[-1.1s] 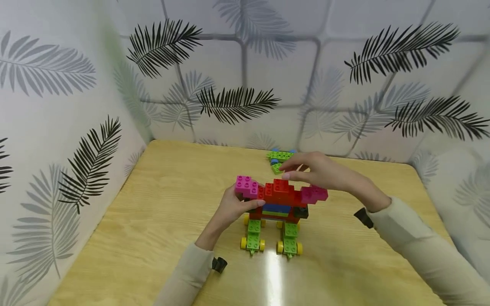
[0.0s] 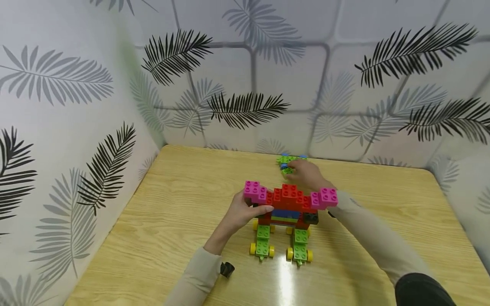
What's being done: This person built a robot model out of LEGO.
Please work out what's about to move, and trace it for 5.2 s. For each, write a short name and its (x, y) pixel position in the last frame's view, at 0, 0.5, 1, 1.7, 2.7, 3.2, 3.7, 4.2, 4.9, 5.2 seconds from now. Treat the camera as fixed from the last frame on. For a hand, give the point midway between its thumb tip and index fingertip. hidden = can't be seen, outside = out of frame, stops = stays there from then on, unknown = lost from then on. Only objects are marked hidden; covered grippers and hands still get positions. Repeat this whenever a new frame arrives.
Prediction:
lime green square LEGO brick: (287, 171) (288, 171) (297, 166) (293, 171) (291, 187) stops
right hand: (284, 170) (283, 170) (291, 167) (290, 170) (287, 186) (286, 187) (286, 188) (288, 173) (290, 156) (288, 158)

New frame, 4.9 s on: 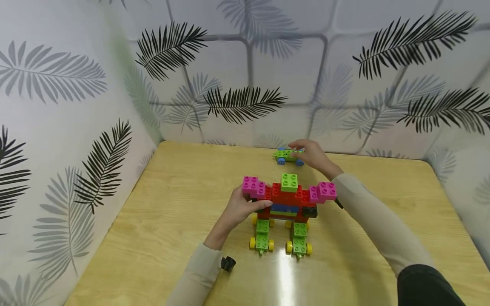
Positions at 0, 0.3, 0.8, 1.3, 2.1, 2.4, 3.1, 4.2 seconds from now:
green LEGO car base with blue wheels: (289, 155) (288, 153) (288, 157) (291, 162) (296, 149) (296, 147) (293, 162) (285, 174)
right hand: (288, 151) (286, 152) (289, 159) (292, 163) (298, 150) (297, 148) (295, 160) (291, 172)

